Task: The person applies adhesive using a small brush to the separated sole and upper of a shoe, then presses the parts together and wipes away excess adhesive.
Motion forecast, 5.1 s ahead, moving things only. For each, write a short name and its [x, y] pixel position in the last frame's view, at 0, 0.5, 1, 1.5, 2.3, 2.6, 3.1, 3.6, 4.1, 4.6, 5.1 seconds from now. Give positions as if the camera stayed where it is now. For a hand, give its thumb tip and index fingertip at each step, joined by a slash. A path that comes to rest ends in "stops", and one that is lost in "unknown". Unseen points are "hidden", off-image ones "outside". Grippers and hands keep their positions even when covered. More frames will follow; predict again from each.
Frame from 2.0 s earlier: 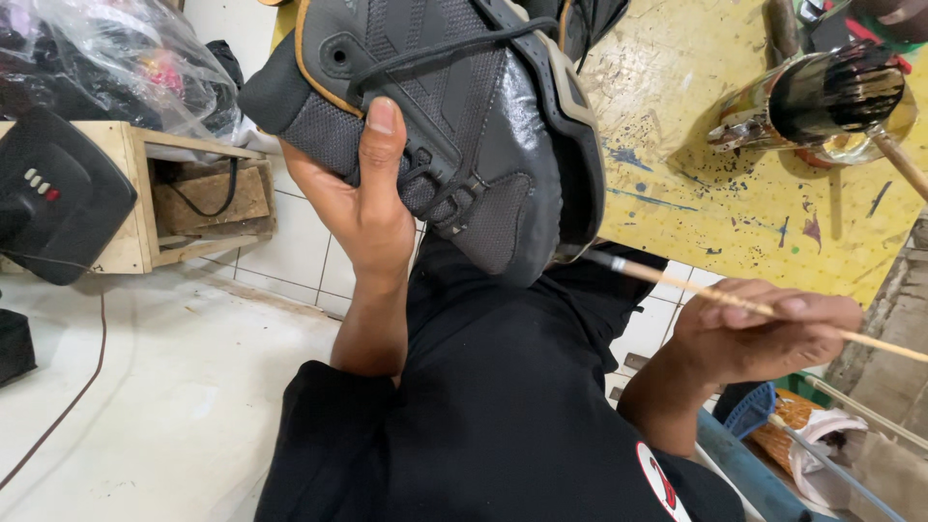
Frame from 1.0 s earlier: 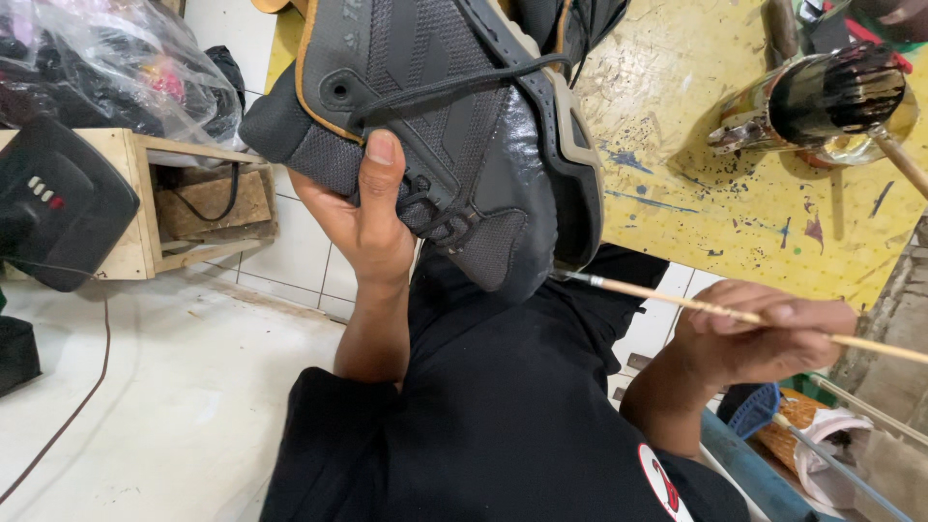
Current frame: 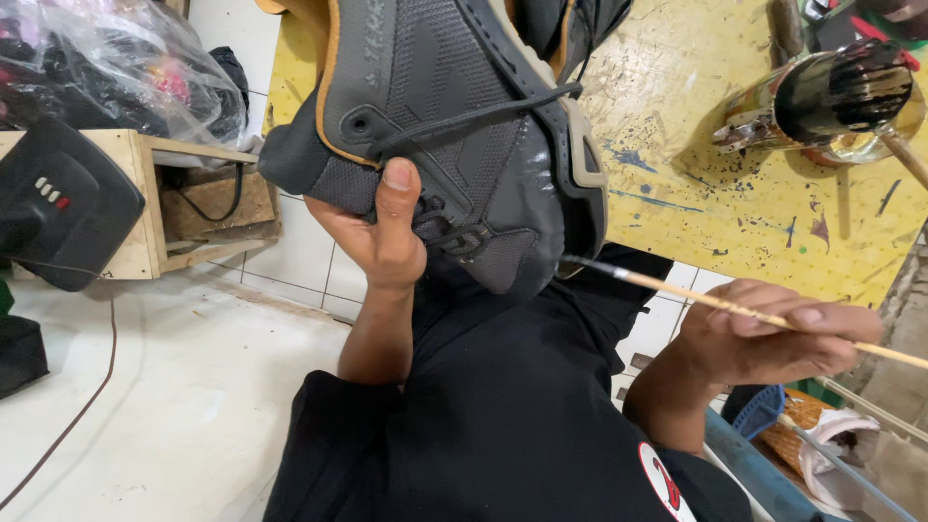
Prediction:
dark grey hiking shoe with separated sole: [452, 128] [454, 130] [463, 135] [463, 134] [465, 128] [465, 121] [467, 121] [467, 118] [464, 113] [470, 110] [502, 82]
small brush with long wooden handle: [751, 313] [753, 305] [750, 330] [743, 342] [751, 302] [754, 314] [755, 313] [748, 331] [747, 321] [749, 297] [738, 327]
left hand: [400, 172]/[325, 133] [410, 184]/[329, 146] [424, 192]/[345, 159] [424, 192]/[344, 162] [427, 185]/[349, 155] [426, 180]/[346, 147] [431, 173]/[348, 133] [417, 155]/[337, 116] [405, 139]/[337, 102] [410, 122]/[343, 78] [439, 51]/outside
right hand: [822, 348]/[804, 321] [836, 362]/[807, 315] [812, 390]/[788, 340] [809, 416]/[796, 355] [832, 362]/[826, 330] [846, 331]/[832, 339] [859, 354]/[813, 323] [853, 376]/[810, 343] [840, 358]/[797, 326] [835, 340]/[800, 309] [809, 368]/[772, 338]

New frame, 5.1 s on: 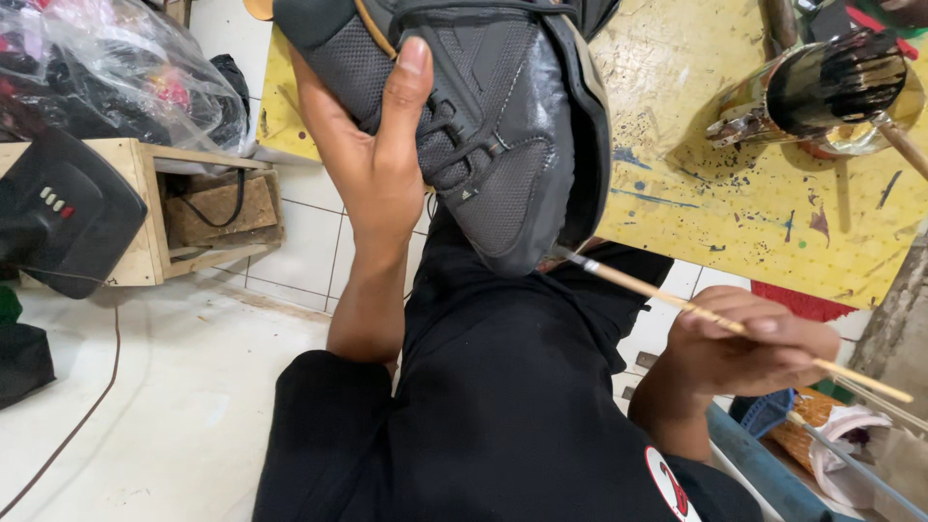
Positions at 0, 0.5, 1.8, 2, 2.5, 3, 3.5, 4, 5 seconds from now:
dark grey hiking shoe with separated sole: [478, 80] [486, 90] [459, 111] [454, 114] [449, 119] [436, 115] [429, 105] [411, 105] [400, 109]
small brush with long wooden handle: [728, 323] [735, 333] [736, 295] [750, 279] [746, 266] [735, 279] [709, 297] [713, 303] [712, 252]
left hand: [413, 51]/outside [428, 50]/outside [431, 99]/[355, 47] [428, 108]/[355, 56] [418, 120]/[351, 105] [405, 103]/[346, 67] [376, 87]/[275, 37] [356, 90]/[239, 49] [334, 111]/[248, 74]
right hand: [800, 364]/[763, 334] [803, 373]/[768, 337] [753, 277]/[830, 332] [808, 308]/[815, 301] [813, 291]/[811, 292] [825, 321]/[788, 299] [783, 324]/[763, 314] [778, 327]/[765, 314] [791, 277]/[752, 266]

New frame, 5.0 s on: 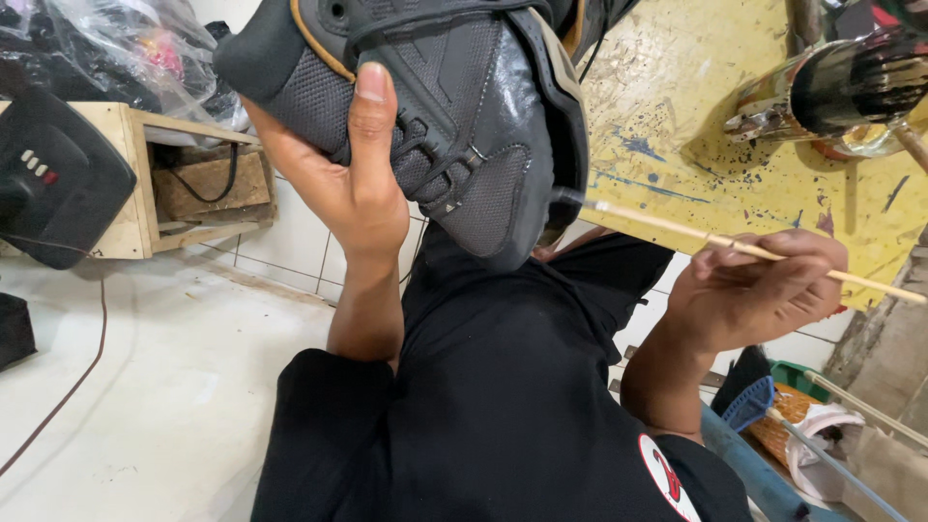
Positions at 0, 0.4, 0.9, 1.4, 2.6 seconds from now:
small brush with long wooden handle: [740, 246] [742, 273] [734, 263] [715, 304] [716, 270]
left hand: [367, 77]/[277, 31] [353, 82]/[270, 42] [337, 67]/[261, 29] [343, 55]/[234, 20] [402, 35]/outside
right hand: [823, 274]/[779, 263] [814, 312]/[793, 295] [808, 296]/[769, 276] [774, 311]/[760, 309] [773, 300]/[744, 285]

